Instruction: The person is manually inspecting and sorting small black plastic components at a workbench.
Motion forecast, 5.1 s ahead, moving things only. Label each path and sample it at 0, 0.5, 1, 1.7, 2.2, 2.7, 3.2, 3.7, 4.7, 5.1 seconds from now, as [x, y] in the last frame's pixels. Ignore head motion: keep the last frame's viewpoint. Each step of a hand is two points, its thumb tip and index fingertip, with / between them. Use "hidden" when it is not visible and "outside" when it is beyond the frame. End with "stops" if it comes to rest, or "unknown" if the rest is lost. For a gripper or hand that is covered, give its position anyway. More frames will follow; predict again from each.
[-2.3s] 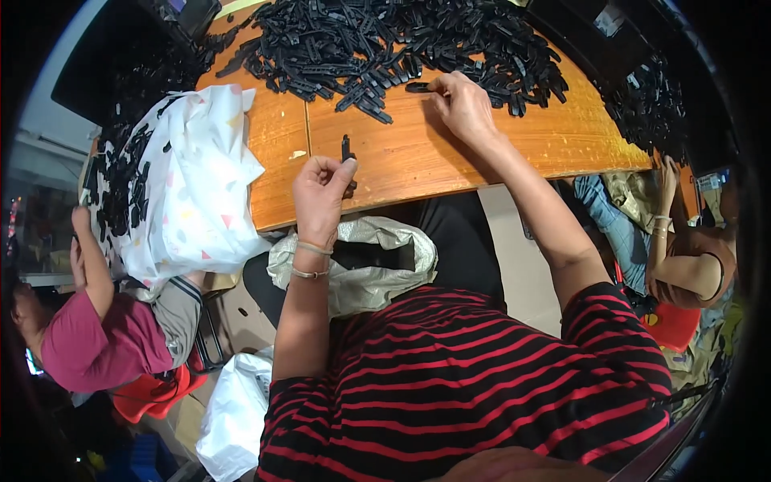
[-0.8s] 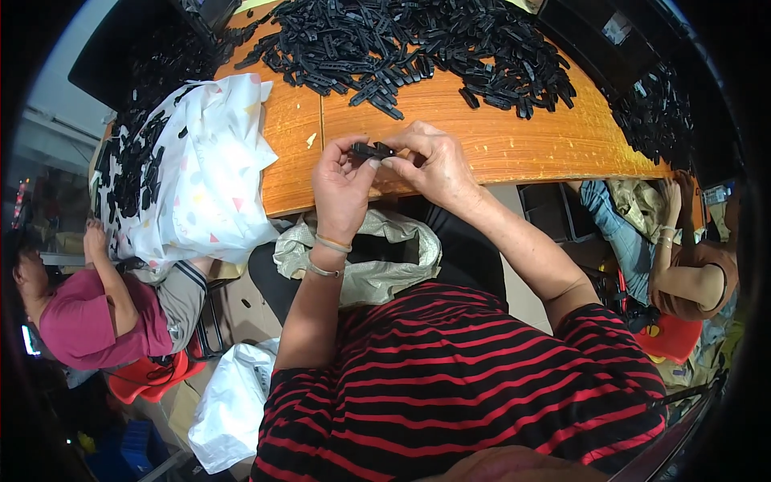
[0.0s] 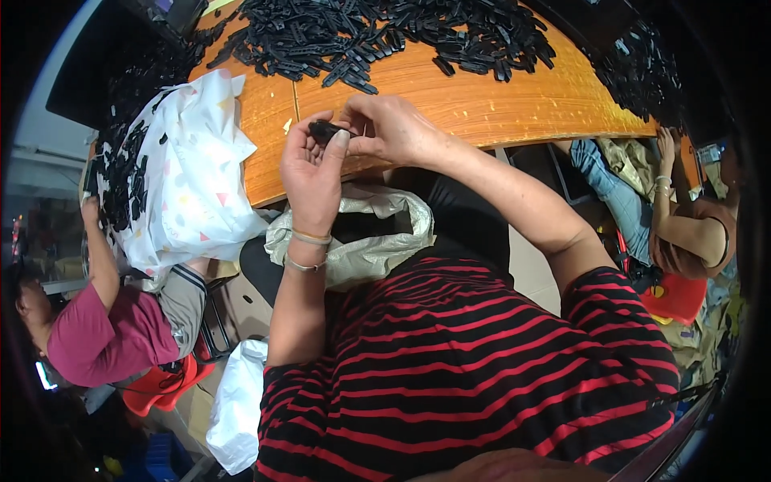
beige woven sack: [355, 243] [357, 251] [332, 237] [328, 240] [327, 243] [328, 238] [351, 244] stops
long black plastic clip piece: [323, 130] [358, 204] [353, 230] [351, 234] [355, 244] hidden hidden hidden hidden hidden
short black plastic clip piece: [445, 65] [445, 65] [445, 65] [445, 65] [445, 65] [445, 65] [440, 63] [416, 73] [350, 105] [348, 105]
left hand: [341, 133]/[330, 117] [366, 201]/[364, 202] [364, 223]/[363, 227] [363, 228]/[362, 229] [366, 238]/[364, 237] [337, 230]/[331, 227] [349, 143]/[346, 136] [333, 90]/[330, 79] [333, 112]/[321, 99] [343, 117]/[329, 102]
right hand: [346, 143]/[351, 119] [398, 253]/[394, 214] [395, 257]/[386, 222] [394, 257]/[386, 222] [398, 261]/[390, 228] [398, 258]/[388, 228] [438, 73]/[441, 61] [422, 113]/[420, 105] [355, 114]/[355, 100] [356, 115]/[352, 99]

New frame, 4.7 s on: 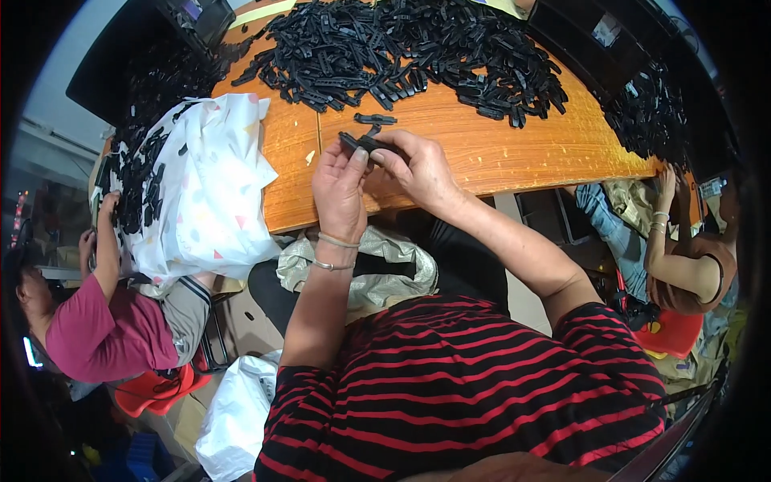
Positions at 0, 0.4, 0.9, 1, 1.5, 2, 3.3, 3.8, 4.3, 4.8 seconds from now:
long black plastic clip piece: [352, 142] [354, 149] [358, 151] [362, 152] [352, 169] hidden hidden hidden hidden hidden
short black plastic clip piece: [376, 146] [375, 146] [370, 156] [372, 158] [363, 173] hidden hidden hidden hidden hidden
long black plastic clip piece: [372, 130] [372, 130] [372, 130] [372, 130] [372, 130] [372, 130] [359, 160] [362, 163] [358, 171] hidden
short black plastic clip piece: hidden hidden hidden hidden hidden [489, 113] [381, 148] [383, 164] [374, 174] hidden
left hand: [357, 149]/[346, 134] [367, 155]/[354, 138] [377, 163]/[356, 137] [377, 165]/[360, 140] [362, 172]/[359, 160] [357, 197]/[355, 191] [368, 166]/[362, 149] [380, 170]/[361, 139] [372, 177]/[361, 149] [351, 247]/[351, 241]
right hand: [377, 152]/[378, 138] [379, 154]/[376, 138] [375, 166]/[373, 141] [373, 168]/[373, 141] [363, 190]/[371, 173] [489, 119]/[493, 110] [386, 155]/[381, 139] [384, 171]/[383, 151] [370, 188]/[382, 165] [364, 259]/[378, 242]

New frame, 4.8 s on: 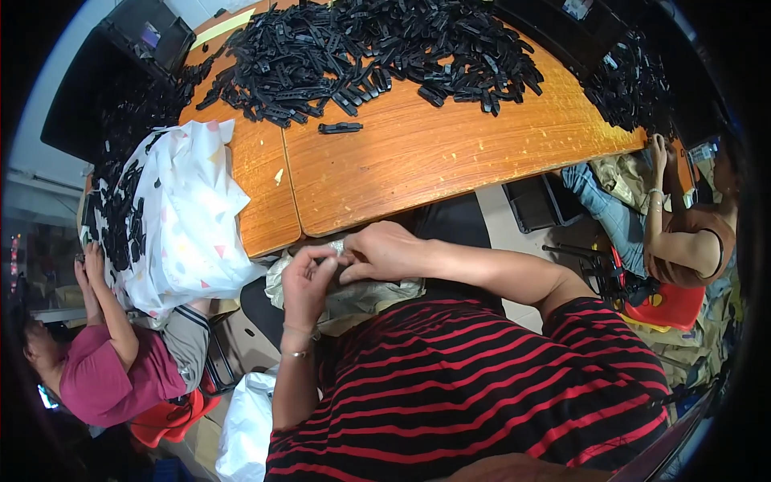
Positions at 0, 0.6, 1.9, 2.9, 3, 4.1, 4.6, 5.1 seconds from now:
long black plastic clip piece: [341, 127] [345, 129] [359, 149] [340, 159] [341, 160] hidden hidden hidden
short black plastic clip piece: hidden [421, 97] [369, 141] [349, 162] [349, 162] hidden hidden hidden
long black plastic clip piece: hidden hidden hidden hidden hidden [349, 102] [334, 131] [312, 152]
short black plastic clip piece: hidden hidden hidden hidden hidden hidden [349, 111] [333, 150]
left hand: [332, 261]/[331, 255] [341, 134]/[337, 123] [369, 162]/[357, 153] [357, 164]/[345, 144] [357, 163]/[346, 144] [351, 108]/[342, 103] [326, 139]/[318, 130] [324, 159]/[318, 149]
right hand: [346, 273]/[359, 253] [429, 104]/[432, 91] [371, 148]/[374, 140] [357, 165]/[365, 141] [355, 170]/[363, 144] [362, 99]/[359, 91] [356, 116]/[352, 106] [338, 155]/[334, 142]

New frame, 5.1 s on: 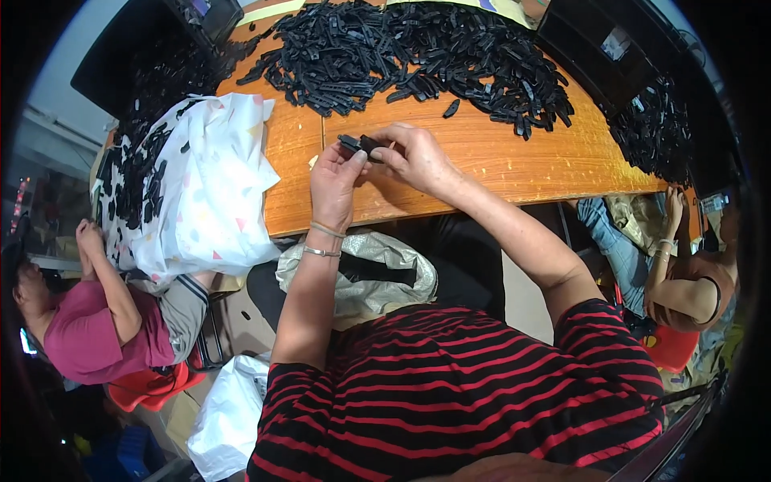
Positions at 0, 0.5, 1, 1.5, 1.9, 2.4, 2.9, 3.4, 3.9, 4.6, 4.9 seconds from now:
short black plastic clip piece: [452, 108] [452, 108] [452, 108] [452, 108] [452, 108] [452, 118] [437, 159] [419, 164] [359, 114] [350, 146] [357, 147]
long black plastic clip piece: hidden hidden hidden hidden hidden hidden [337, 131] [322, 126] [335, 117] [334, 143] [339, 146]
long black plastic clip piece: hidden hidden hidden hidden hidden hidden [339, 142] [337, 132] [353, 152] hidden hidden
left hand: [361, 152]/[356, 142] [366, 149]/[358, 139] [377, 152]/[364, 140] [373, 154]/[364, 148] [355, 224]/[354, 227] [330, 119]/[332, 100] [333, 140]/[332, 122] [325, 134]/[319, 123] [336, 126]/[331, 116] [344, 150]/[337, 136] [346, 154]/[337, 139]
right hand: [375, 151]/[373, 138] [379, 149]/[378, 134] [381, 155]/[377, 139] [374, 163]/[377, 143] [412, 167]/[414, 159] [460, 121]/[460, 109] [441, 169]/[446, 151] [418, 160]/[426, 152] [356, 120]/[356, 104] [359, 151]/[356, 135] [363, 154]/[362, 139]

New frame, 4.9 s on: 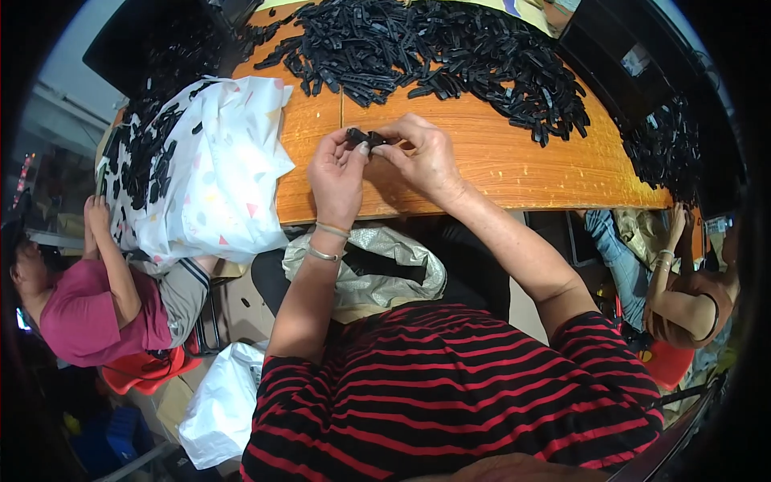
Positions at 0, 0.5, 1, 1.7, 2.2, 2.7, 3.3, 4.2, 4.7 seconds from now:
long black plastic clip piece: hidden hidden hidden [372, 144] [358, 145] [364, 152] [365, 159] hidden hidden
short black plastic clip piece: hidden hidden hidden [415, 93] [376, 136] [377, 148] [382, 160] hidden hidden
short black plastic clip piece: hidden hidden hidden hidden hidden hidden hidden [436, 91] [444, 146]
left hand: [363, 146]/[355, 130] [382, 151]/[364, 130] [378, 162]/[369, 146] [363, 148]/[361, 134] [372, 149]/[368, 133] [374, 157]/[374, 141] [371, 163]/[366, 145] [351, 105]/[355, 90] [346, 115]/[342, 105]
right hand: [381, 147]/[381, 132] [388, 150]/[385, 134] [374, 173]/[383, 152] [421, 98]/[420, 88] [384, 143]/[379, 129] [384, 155]/[383, 139] [373, 177]/[388, 160] [438, 92]/[433, 79] [447, 148]/[451, 139]

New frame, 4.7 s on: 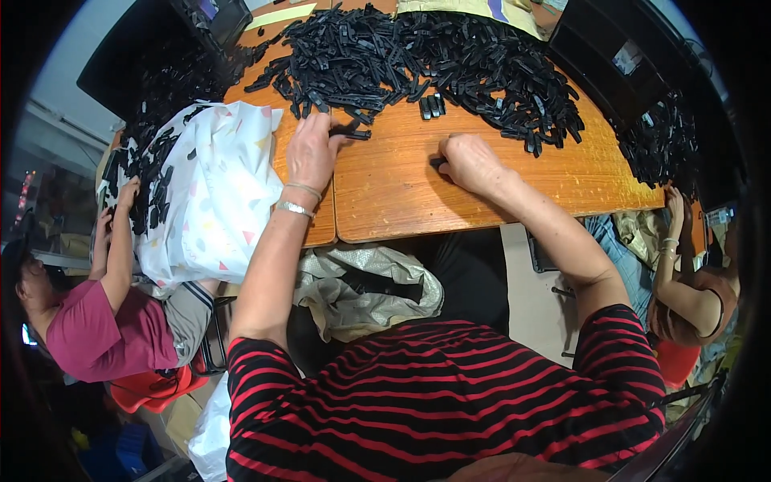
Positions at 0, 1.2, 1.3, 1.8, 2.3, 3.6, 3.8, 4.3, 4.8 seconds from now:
long black plastic clip piece: [342, 129] [363, 167] [365, 170] [367, 175] [356, 211] hidden hidden hidden hidden
short black plastic clip piece: [437, 161] [385, 163] [387, 167] [384, 175] [371, 215] hidden hidden hidden hidden
long black plastic clip piece: [354, 135] [351, 134] [351, 134] [351, 134] [351, 134] [358, 155] [363, 153] [366, 160] [362, 170]
short black plastic clip piece: [425, 108] [425, 108] [425, 108] [425, 108] [425, 108] [425, 113] [421, 110] [387, 158] [382, 169]
left hand: [338, 136]/[333, 126] [377, 173]/[375, 164] [378, 175]/[376, 165] [382, 183]/[376, 164] [371, 210]/[371, 206] [352, 160]/[348, 150] [361, 161]/[359, 149] [373, 163]/[371, 151] [372, 171]/[369, 154]
right hand: [441, 164]/[445, 154] [388, 169]/[386, 153] [389, 173]/[386, 158] [383, 184]/[387, 159] [368, 232]/[379, 209] [423, 126]/[434, 114] [418, 116]/[429, 106] [384, 161]/[383, 146] [377, 175]/[380, 157]

